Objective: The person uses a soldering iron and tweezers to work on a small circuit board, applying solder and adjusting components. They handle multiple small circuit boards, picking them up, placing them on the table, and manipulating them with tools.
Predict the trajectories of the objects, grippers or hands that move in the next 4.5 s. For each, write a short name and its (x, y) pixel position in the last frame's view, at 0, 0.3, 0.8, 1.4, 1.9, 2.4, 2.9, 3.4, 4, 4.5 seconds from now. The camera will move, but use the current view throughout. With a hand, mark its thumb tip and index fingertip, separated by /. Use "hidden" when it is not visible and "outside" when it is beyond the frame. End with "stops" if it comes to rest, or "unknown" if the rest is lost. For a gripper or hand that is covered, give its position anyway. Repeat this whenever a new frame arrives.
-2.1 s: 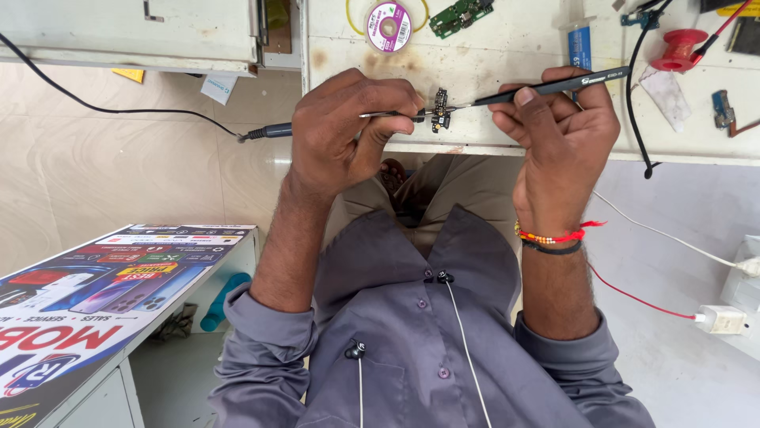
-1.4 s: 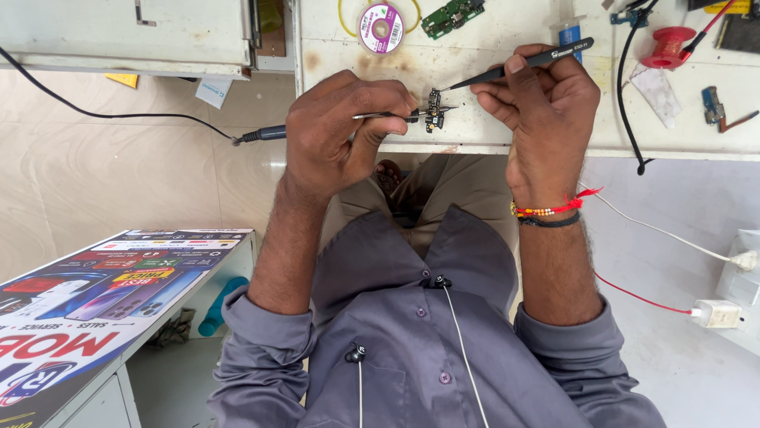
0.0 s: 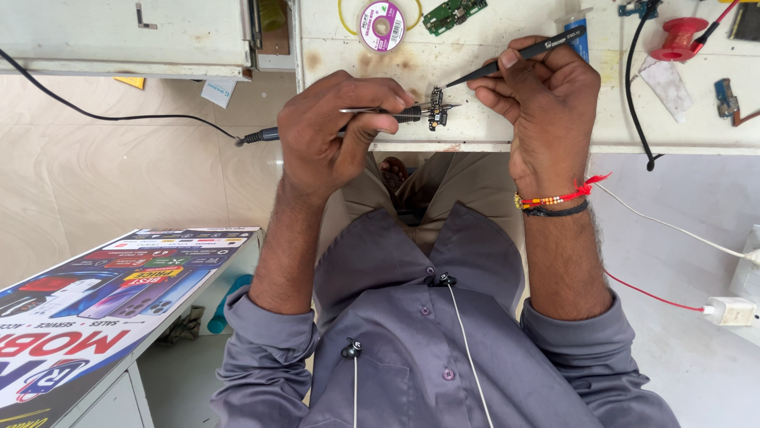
black tweezers: (514, 57) (519, 56) (544, 56) (627, 121) (622, 176) (630, 199) (604, 201) (608, 205) (605, 200) (607, 198)
silver tweezers: (380, 112) (372, 105) (344, 97) (342, 98) (340, 105) (341, 105) (343, 105) (341, 103) stops
small black circuit board: (437, 109) (440, 108) (464, 107) (495, 225) (488, 284) (514, 324) (519, 338) (515, 343) (516, 336) (520, 329)
left hand: (400, 118)/(396, 100) (379, 112)/(380, 95) (348, 99)/(356, 89) (344, 98)/(350, 87) (344, 104)/(350, 94) (347, 104)/(350, 94) (349, 106)/(352, 95) (344, 101)/(348, 94) stops
right hand: (506, 53)/(507, 48) (511, 53)/(512, 48) (551, 46)/(548, 40) (649, 126)/(637, 123) (653, 166)/(638, 171) (669, 186)/(641, 182) (641, 186)/(619, 180) (641, 199)/(619, 191) (640, 193)/(613, 182) (647, 185)/(621, 184)

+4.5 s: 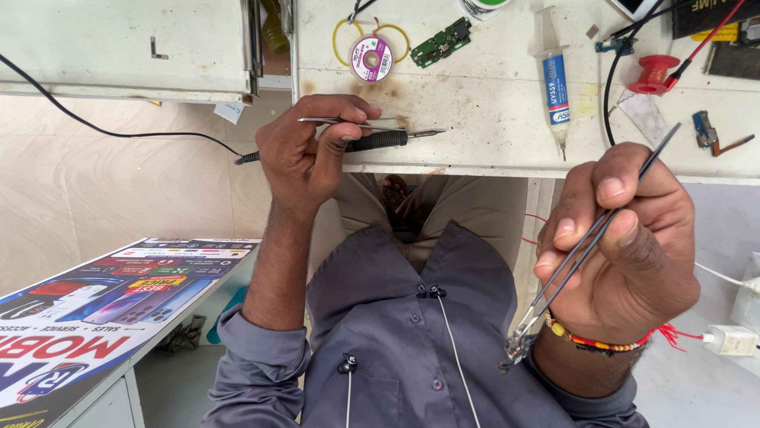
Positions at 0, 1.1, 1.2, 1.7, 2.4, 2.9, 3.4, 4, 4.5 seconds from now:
black tweezers: (600, 229) (592, 227) (590, 226) (578, 219) (586, 188) (550, 89) (534, 86) stops
silver tweezers: (349, 122) (353, 125) (353, 124) (354, 125) (348, 123) (334, 118) stops
small black circuit board: (515, 351) (499, 341) (493, 337) (487, 325) (487, 272) (451, 116) (443, 117) (439, 110) (442, 117)
left hand: (356, 119)/(357, 113) (360, 121)/(360, 114) (361, 119)/(359, 114) (363, 120)/(360, 115) (358, 119)/(356, 112) (341, 112)/(339, 106) (347, 114)/(345, 110) (347, 115)/(343, 109) (349, 117)/(349, 111)
right hand: (637, 219)/(613, 217) (618, 225)/(602, 214) (609, 223)/(597, 214) (590, 216)/(584, 208) (596, 180)/(591, 176) (544, 75)/(553, 75) (519, 74)/(529, 74) (508, 79)/(520, 75) (516, 82)/(532, 76)

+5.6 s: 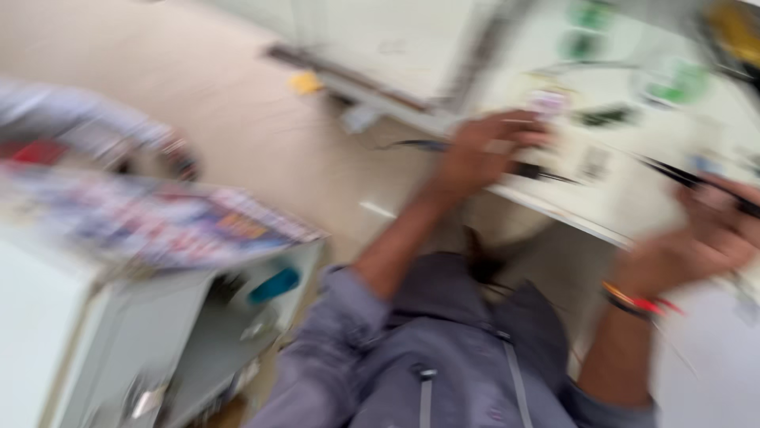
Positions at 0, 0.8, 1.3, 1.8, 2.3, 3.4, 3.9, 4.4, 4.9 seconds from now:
black tweezers: hidden (693, 134) (693, 135) (708, 113) (700, 95) (713, 169) (702, 186) (712, 190) outside
silver tweezers: hidden (529, 98) (535, 96) (535, 101) (542, 96) (536, 98) (536, 98) (540, 96) (545, 96)
small black circuit board: (593, 163) (593, 163) (593, 163) (593, 163) (582, 120) (605, 315) (607, 333) (611, 331) (569, 286)
left hand: (534, 150)/(551, 134) (542, 100)/(538, 89) (547, 100)/(542, 87) (549, 105)/(547, 92) (553, 99)/(550, 89) (545, 96)/(542, 87) (545, 97)/(544, 89) (548, 97)/(547, 89) (553, 98)/(552, 89)

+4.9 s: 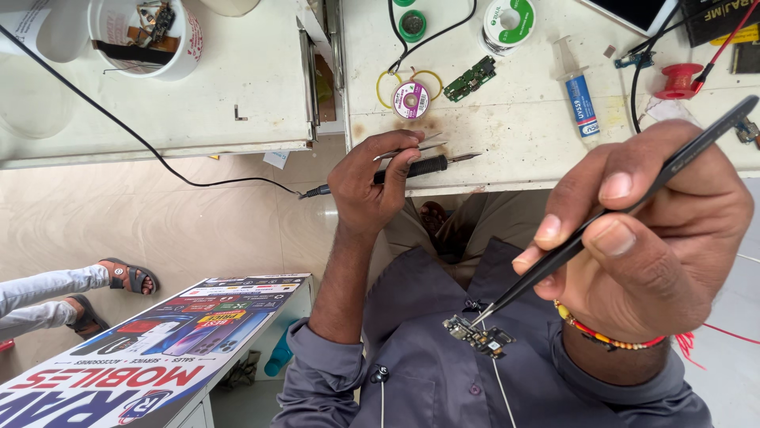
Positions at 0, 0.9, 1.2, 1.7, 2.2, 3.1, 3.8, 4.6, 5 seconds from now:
black tweezers: (617, 212) (607, 219) (616, 171) (573, 105) (592, 100) (502, 111) (592, 120) (639, 207) (549, 172)
silver tweezers: (408, 149) (405, 151) (403, 156) (396, 160) stops
small black circuit board: (479, 336) (466, 327) (465, 217) (487, 130) (495, 93) stops
wider green circuit board: (471, 81) (471, 81) (471, 81) (471, 81) (471, 81) (471, 81) (491, 96) (464, 196) (487, 133)
left hand: (416, 148)/(411, 141) (415, 150)/(408, 142) (414, 153)/(408, 146) (401, 157)/(395, 151) (402, 157)/(395, 152) (405, 158)/(395, 151) (407, 158)/(397, 151) (404, 155)/(396, 150) (406, 152)/(396, 148)
right hand: (615, 215)/(616, 184) (610, 219)/(612, 190) (614, 162)/(632, 151) (554, 98)/(567, 101) (578, 96)/(598, 89) (497, 110)/(493, 98) (601, 119)/(600, 112) (615, 201)/(630, 196) (545, 173)/(538, 169)

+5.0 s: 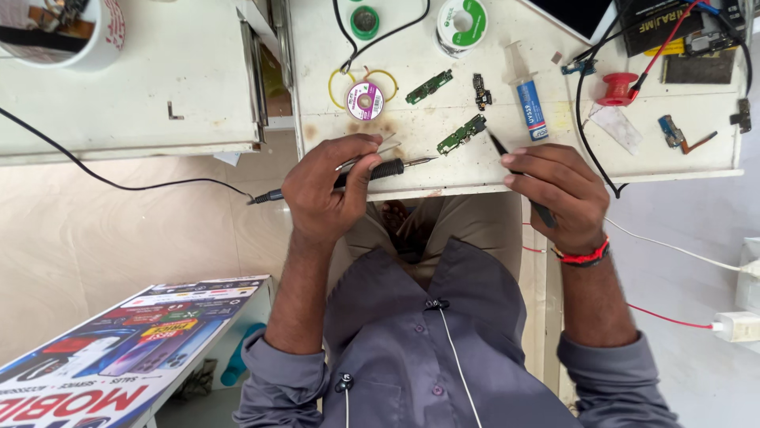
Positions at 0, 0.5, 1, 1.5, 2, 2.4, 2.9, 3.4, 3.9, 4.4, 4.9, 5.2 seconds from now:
black tweezers: (521, 178) (557, 166) (552, 164) (548, 168) (539, 170) (511, 178) (529, 182) outside (535, 110) (456, 136) (461, 120) (539, 107)
wider green circuit board: (462, 134) (464, 137) (464, 137) (464, 137) (464, 137) (457, 137) (457, 124) outside hidden hidden hidden hidden
right hand: (517, 178)/(512, 175) (551, 165)/(560, 159) (545, 162)/(553, 154) (533, 164)/(540, 154) (528, 166)/(532, 162) (511, 175)/(502, 164) (533, 163)/(525, 166) outside (520, 107)/(527, 96) (450, 140)/(446, 124) (467, 118)/(455, 109) (523, 104)/(529, 96)

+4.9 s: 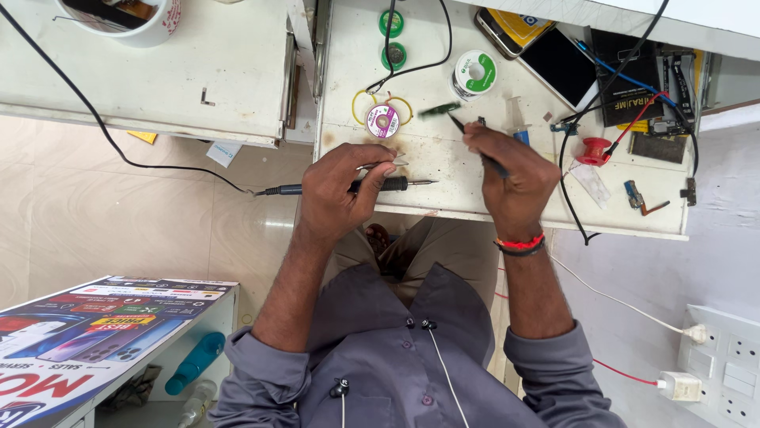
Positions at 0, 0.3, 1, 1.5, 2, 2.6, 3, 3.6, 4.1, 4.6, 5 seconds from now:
black tweezers: (477, 145) (552, 144) (606, 223) (605, 229) (579, 165) (521, 212) (512, 205) (523, 199) (508, 197) (538, 202) (621, 57)
narrow green circuit board: (439, 109) (461, 120) (487, 243) (481, 252) (483, 156) (465, 148) (467, 150) (470, 146) (472, 146) (491, 129) hidden
right hand: (483, 144)/(474, 135) (538, 139)/(544, 132) (622, 227)/(612, 225) (616, 232)/(609, 231) (570, 163)/(574, 162) (514, 209)/(512, 201) (502, 200)/(508, 192) (524, 196)/(520, 187) (508, 199)/(505, 187) (541, 196)/(539, 196) (609, 40)/(614, 37)

